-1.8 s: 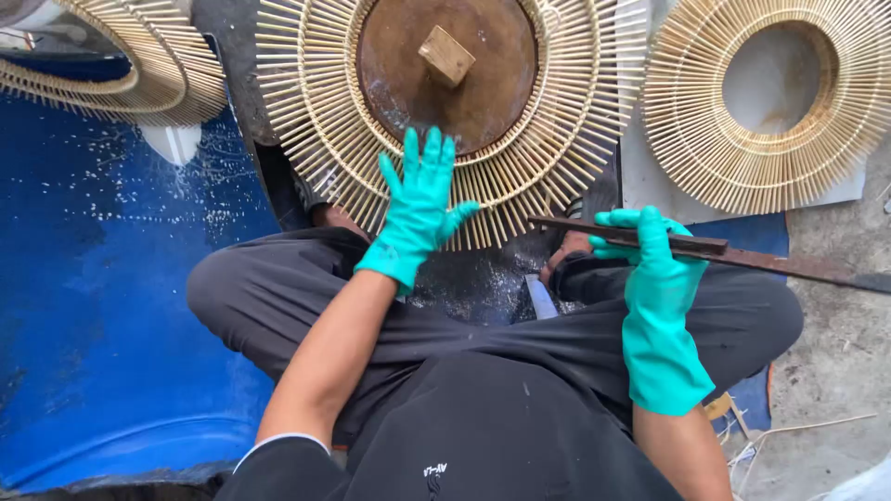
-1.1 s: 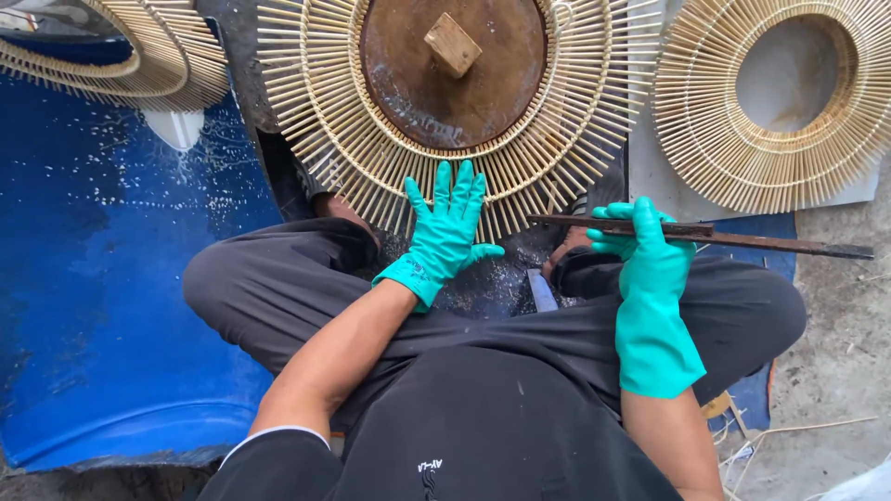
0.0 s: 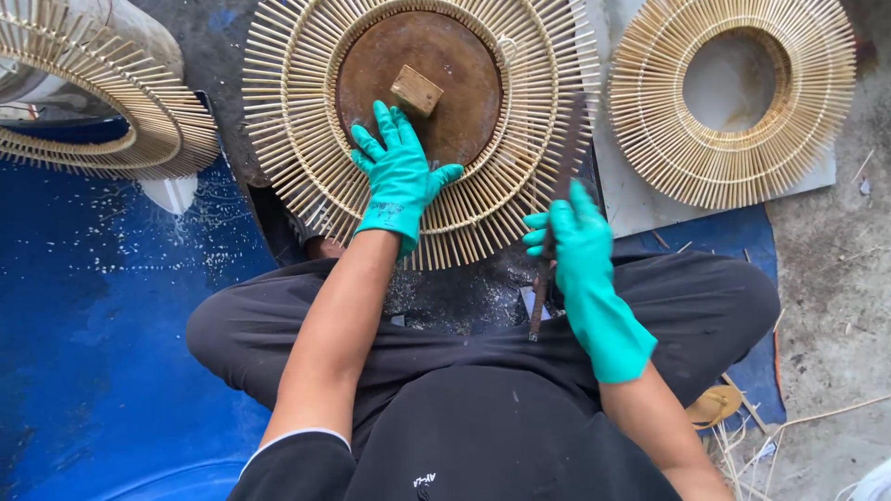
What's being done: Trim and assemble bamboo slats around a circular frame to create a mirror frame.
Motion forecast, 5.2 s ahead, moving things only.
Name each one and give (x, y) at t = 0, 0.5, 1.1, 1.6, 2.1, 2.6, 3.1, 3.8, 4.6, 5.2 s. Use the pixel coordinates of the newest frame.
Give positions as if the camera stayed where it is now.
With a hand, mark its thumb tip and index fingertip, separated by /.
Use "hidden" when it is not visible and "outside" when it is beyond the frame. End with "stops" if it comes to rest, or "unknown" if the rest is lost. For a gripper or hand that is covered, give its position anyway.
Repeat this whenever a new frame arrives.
large round bamboo slat frame: (420, 92) (416, 90) (429, 106) (433, 101) (442, 102) (439, 78) (438, 93) (442, 134) (449, 175) (444, 182)
brown disc with wooden block handle: (419, 95) (419, 91) (435, 107) (441, 106) (451, 107) (460, 58) (450, 57) (430, 108) stops
long dark metal blade tool: (560, 216) (575, 230) (587, 259) (601, 252) (667, 218) hidden hidden hidden hidden hidden
left hand: (462, 176)/(389, 109) (462, 171)/(389, 111) (434, 187)/(399, 97) (429, 186)/(408, 96) (444, 184)/(409, 98) (426, 159)/(406, 90) (421, 154)/(393, 99) (315, 227)/(311, 242) (429, 46)/(409, 39) (429, 52)/(408, 43)
right hand: (569, 201)/(573, 177) (577, 209)/(574, 192) (588, 234)/(583, 218) (607, 231)/(604, 214) (674, 209)/(674, 192) (568, 185)/(565, 186) (630, 143)/(601, 152) (602, 88)/(596, 109) (435, 51)/(462, 43) (434, 57)/(462, 51)

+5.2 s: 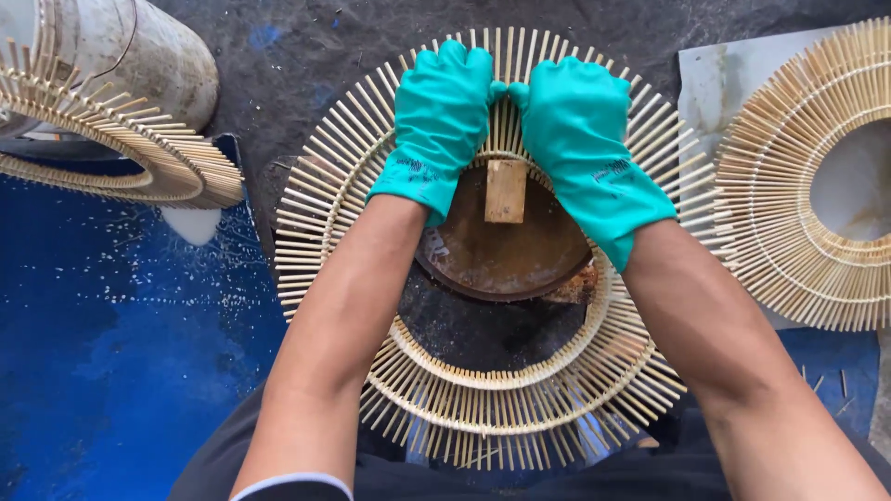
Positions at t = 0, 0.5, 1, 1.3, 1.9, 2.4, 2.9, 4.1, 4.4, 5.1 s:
large round bamboo slat frame: (497, 257) (505, 271) (511, 258) (486, 207) (488, 180) (503, 165) (490, 196) (540, 119) (555, 102) (517, 290)
left hand: (501, 84)/(473, 72) (499, 80)/(470, 71) (341, 151)/(282, 117) (292, 170)/(294, 169) (283, 149)/(281, 151) (286, 140)/(283, 139) (466, 249)/(413, 166) (486, 241)/(455, 166) (476, 235)/(437, 164) (463, 280)/(404, 200)
right hand: (507, 94)/(546, 92) (505, 92)/(540, 101) (727, 227)/(715, 243) (716, 162)/(730, 182) (713, 112)/(733, 133) (744, 97)/(760, 107) (731, 132)/(730, 141) (554, 243)/(553, 247) (556, 245)/(555, 249) (770, 224)/(759, 234)

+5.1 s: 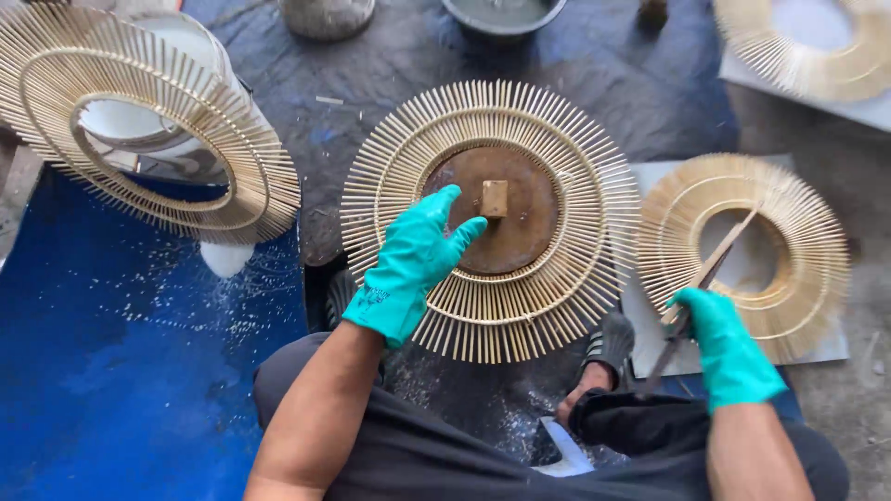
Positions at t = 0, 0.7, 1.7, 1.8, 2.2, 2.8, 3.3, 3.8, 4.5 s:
long dark metal blade tool: (671, 341) (631, 449) (650, 367) (619, 352) (638, 280) (742, 259) (706, 234) (695, 240) (686, 250)
thin flat bamboo stick: (720, 255) (539, 330) (498, 315) (499, 300) (527, 260) (672, 232) (642, 239) (634, 250) (633, 260)
left hand: (480, 227)/(450, 185) (558, 339)/(571, 325) (542, 324)/(552, 307) (541, 323)/(548, 305) (517, 261)/(525, 241) (496, 287)/(487, 218) (506, 272)/(465, 205) (494, 275)/(465, 201) (505, 271)/(471, 209)
right hand: (679, 294)/(677, 305) (579, 428)/(587, 385) (602, 371)/(588, 338) (582, 347)/(571, 331) (602, 291)/(589, 289) (713, 252)/(712, 260) (682, 246)/(691, 255) (674, 256)/(685, 263) (671, 269)/(684, 278)

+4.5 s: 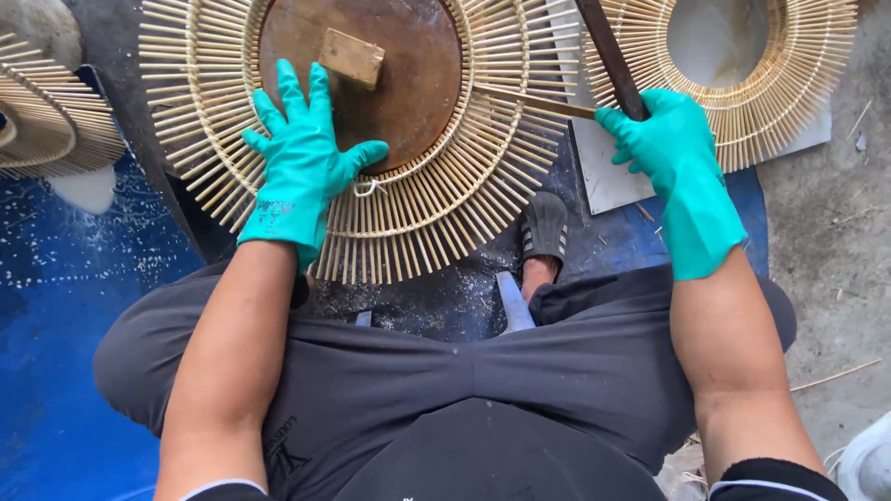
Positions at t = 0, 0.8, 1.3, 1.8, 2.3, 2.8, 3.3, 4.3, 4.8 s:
large round bamboo slat frame: (359, 78) (367, 93) (373, 86) (378, 64) (371, 69) (356, 68) (360, 58) (357, 70) (361, 69)
brown disc with wooden block handle: (359, 74) (368, 86) (373, 78) (378, 62) (373, 64) (355, 61) (358, 51) (357, 64) (360, 63)
long dark metal blade tool: (621, 81) (599, 242) (628, 253) (726, 175) (647, 103) (709, 102) (665, 135) (633, 95) (650, 91)
thin flat bamboo stick: (551, 106) (459, 231) (474, 239) (560, 158) (578, 118) (552, 128) (456, 172) (553, 102) (590, 99)
left hand: (383, 153)/(311, 65) (395, 141)/(331, 56) (395, 157)/(339, 59) (370, 155)/(352, 70) (389, 163)/(331, 61) (388, 157)/(322, 69) (378, 157)/(321, 53) (379, 156)/(315, 58) (382, 146)/(314, 57)
right hand: (599, 114)/(616, 122) (537, 188)/(520, 175) (537, 202)/(518, 199) (615, 146)/(610, 145) (601, 108)/(620, 123) (636, 78)/(615, 86) (552, 123)/(548, 122) (592, 101)/(607, 114) (606, 93)/(623, 110)

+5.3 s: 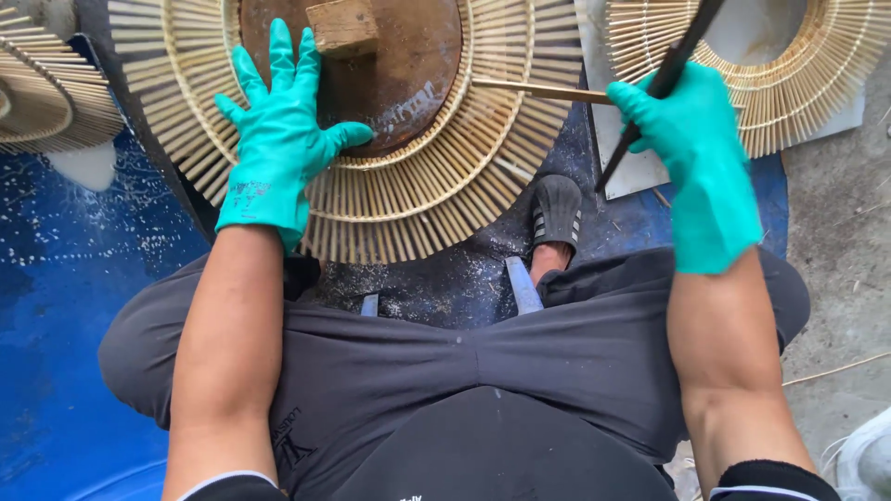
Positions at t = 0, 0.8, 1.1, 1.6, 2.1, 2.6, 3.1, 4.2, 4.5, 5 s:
long dark metal blade tool: (660, 81) (641, 152) (709, 95) (658, 73) (675, 90) (647, 128) (708, 62) (707, 67) (673, 70) (729, 95)
thin flat bamboo stick: (564, 93) (494, 186) (561, 84) (591, 83) (594, 95) (472, 165) (609, 70) (631, 72) (616, 77) (589, 103)
left hand: (369, 142)/(305, 33) (369, 131)/(308, 28) (362, 138)/(313, 41) (381, 132)/(303, 25) (381, 129)/(295, 29) (366, 134)/(300, 27) (382, 136)/(309, 30) (392, 139)/(316, 33) (387, 141)/(314, 31) (375, 131)/(308, 40)
right hand: (616, 89)/(631, 100) (575, 117)/(560, 121) (642, 74)/(649, 82) (611, 76)/(630, 91) (647, 55)/(636, 54) (550, 103)/(553, 113) (657, 59)/(663, 75) (664, 58)/(671, 79) (635, 67)/(648, 82) (678, 77)/(675, 91)

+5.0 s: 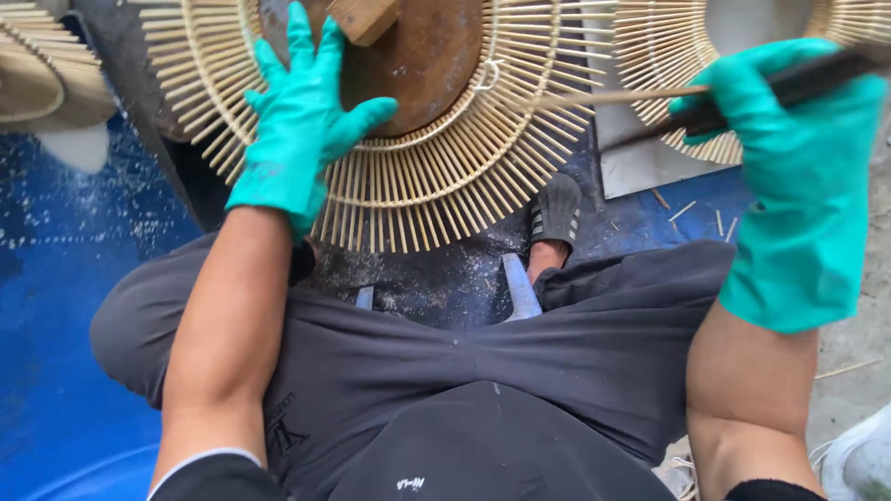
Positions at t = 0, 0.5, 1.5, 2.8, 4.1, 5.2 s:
long dark metal blade tool: (759, 95) (746, 105) (702, 76) (697, 84) (664, 112) (687, 79)
thin flat bamboo stick: (613, 97) (545, 118) (627, 82) (610, 90) (474, 138) (605, 81)
left hand: (391, 117)/(329, 21) (393, 126)/(339, 12) (403, 143)/(344, 31) (387, 135)/(337, 15) (384, 132)/(332, 18) (391, 144)/(337, 21)
right hand: (708, 74)/(702, 89) (635, 84)/(632, 90) (658, 70)/(664, 88) (658, 81)/(665, 95) (569, 105)/(576, 107) (648, 76)/(653, 93)

